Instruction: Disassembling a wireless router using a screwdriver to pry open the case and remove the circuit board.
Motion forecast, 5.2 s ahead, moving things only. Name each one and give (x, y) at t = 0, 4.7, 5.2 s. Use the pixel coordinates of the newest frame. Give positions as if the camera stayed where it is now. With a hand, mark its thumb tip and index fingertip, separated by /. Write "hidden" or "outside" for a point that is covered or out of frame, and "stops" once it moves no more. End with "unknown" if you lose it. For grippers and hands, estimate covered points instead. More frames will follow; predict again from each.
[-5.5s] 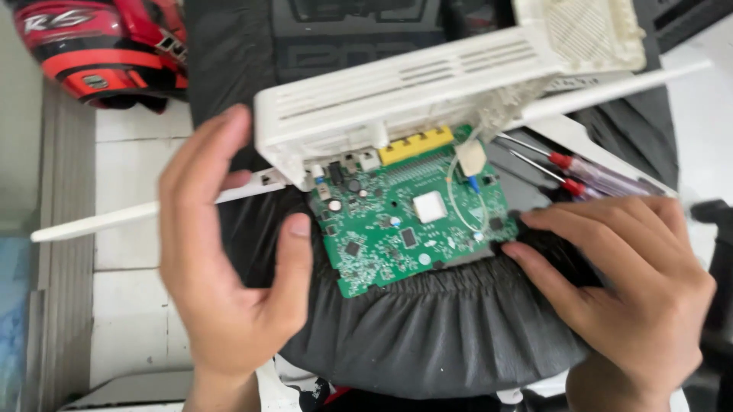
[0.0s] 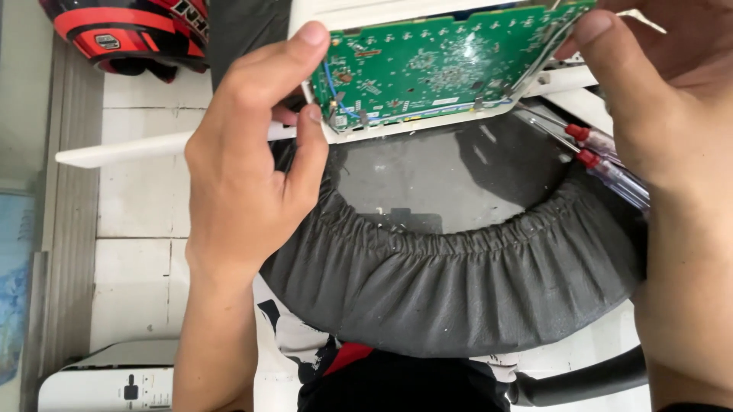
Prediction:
white router case with antennas: (429, 23) (431, 58) (426, 64)
green circuit board: (441, 66) (431, 68) (426, 74)
left hand: (303, 98)/(311, 44) (305, 19)/(297, 63) (333, 36)/(321, 52)

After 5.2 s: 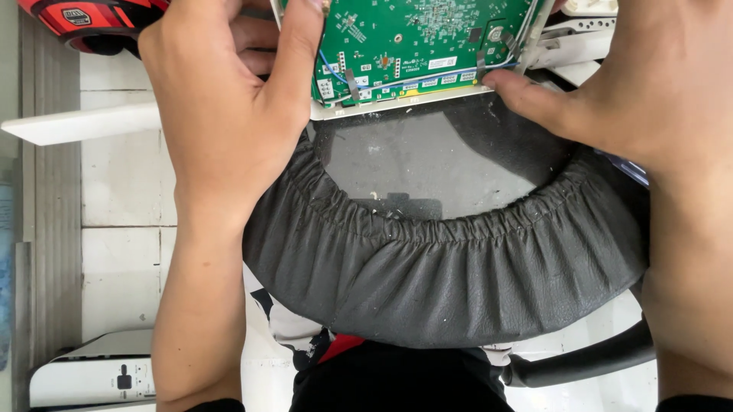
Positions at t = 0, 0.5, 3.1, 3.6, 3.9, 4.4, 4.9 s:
white router case with antennas: (418, 23) (418, 14) (422, 25) (408, 34) (405, 47) (391, 60) (405, 52)
green circuit board: (418, 34) (419, 26) (404, 33) (396, 42) (387, 55) (379, 65) (405, 55)
left hand: outside/(297, 8) outside/(279, 1) (235, 40)/(230, 71) (235, 2)/(229, 40) outside/(229, 69) outside/(204, 88) outside/(232, 25)

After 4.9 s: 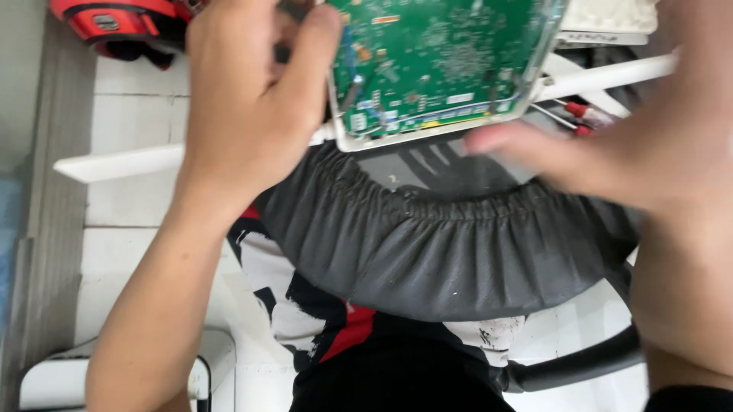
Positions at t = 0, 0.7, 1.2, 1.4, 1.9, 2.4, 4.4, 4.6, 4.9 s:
white router case with antennas: (444, 57) (433, 44) (438, 43) (443, 42) (447, 35) (451, 15) (446, 2) (452, 2) (453, 5)
green circuit board: (444, 59) (437, 50) (440, 49) (444, 48) (446, 44) (450, 29) (447, 15) stops
flathead screwdriver with red collar: (584, 113) (584, 113) (601, 133) (596, 135) (672, 124) (537, 105) (553, 86) (585, 87) (606, 65)
left hand: (328, 10)/(310, 31) (323, 16)/outside (324, 14)/outside (327, 14)/outside (327, 16)/outside (326, 14)/outside (326, 13)/outside (343, 3)/outside outside
right hand: (528, 121)/(588, 4) (626, 143)/(629, 129) (656, 115)/(629, 111) (658, 108)/(634, 113) (712, 114)/(688, 93) (579, 104)/(583, 63) (637, 118)/(625, 71) (611, 119)/(603, 60) (651, 71)/(625, 33)

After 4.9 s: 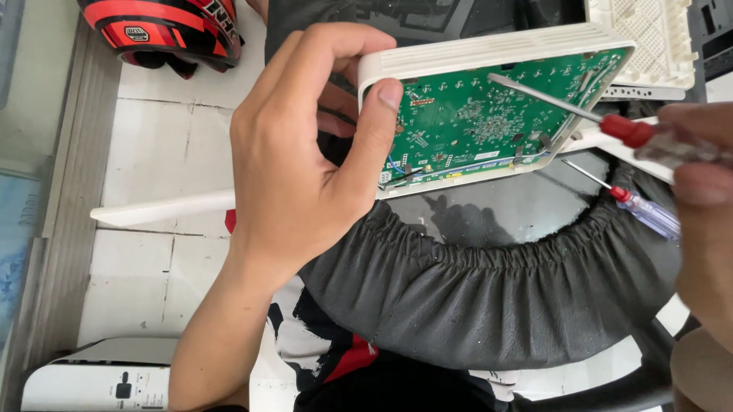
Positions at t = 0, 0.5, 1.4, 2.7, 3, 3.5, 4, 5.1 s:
white router case with antennas: (490, 109) (487, 111) (470, 107) (488, 109) (488, 103) (450, 87) (442, 107) (446, 104)
green circuit board: (487, 118) (489, 121) (470, 117) (485, 120) (487, 111) (450, 87) (442, 107) (446, 106)
flathead screwdriver with red collar: (636, 135) outside (606, 84) (625, 103) (680, 102) (593, 200) (414, 235) (491, 231)
left hand: (383, 81)/(387, 56) (384, 89)/(387, 60) (381, 99)/(379, 60) (390, 135)/(386, 57) (385, 123)/(386, 40) (364, 70)/(365, 45) (358, 87)/(370, 99) (362, 94)/(366, 96)
right hand: (685, 158)/(658, 108) (619, 95)/(657, 24) (549, 95)/(562, 47) (557, 103)/(580, 35) (593, 98)/(628, 33) (527, 165)/(533, 133) (395, 164)/(422, 179) (448, 176)/(473, 152)

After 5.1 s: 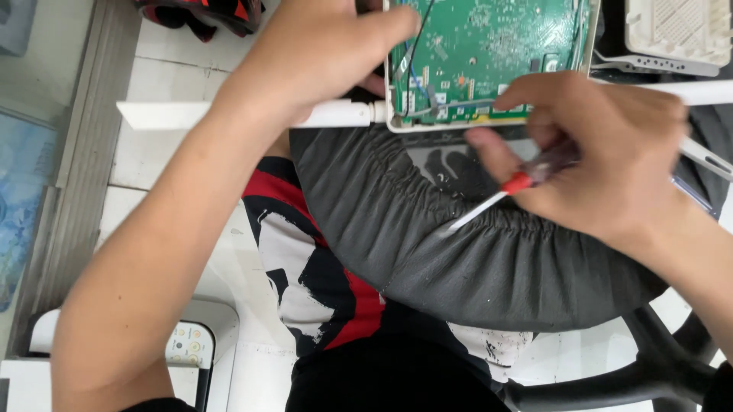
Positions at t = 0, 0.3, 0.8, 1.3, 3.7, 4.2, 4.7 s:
white router case with antennas: (490, 44) (528, 54) (526, 59) (521, 57) (539, 50) stops
green circuit board: (490, 46) (524, 60) (523, 65) (518, 65) (539, 52) stops
flathead screwdriver with red collar: (521, 181) outside (721, 59) (697, 51) hidden (603, 22) (681, 23)
left hand: (406, 28)/(408, 33) (433, 45)/outside (431, 39)/outside outside outside outside outside
right hand: (482, 123)/(511, 99) (702, 1)/outside (628, 9)/(688, 48) (591, 27)/outside (720, 36)/(712, 19) (659, 49)/(659, 26) (661, 81)/(651, 55)

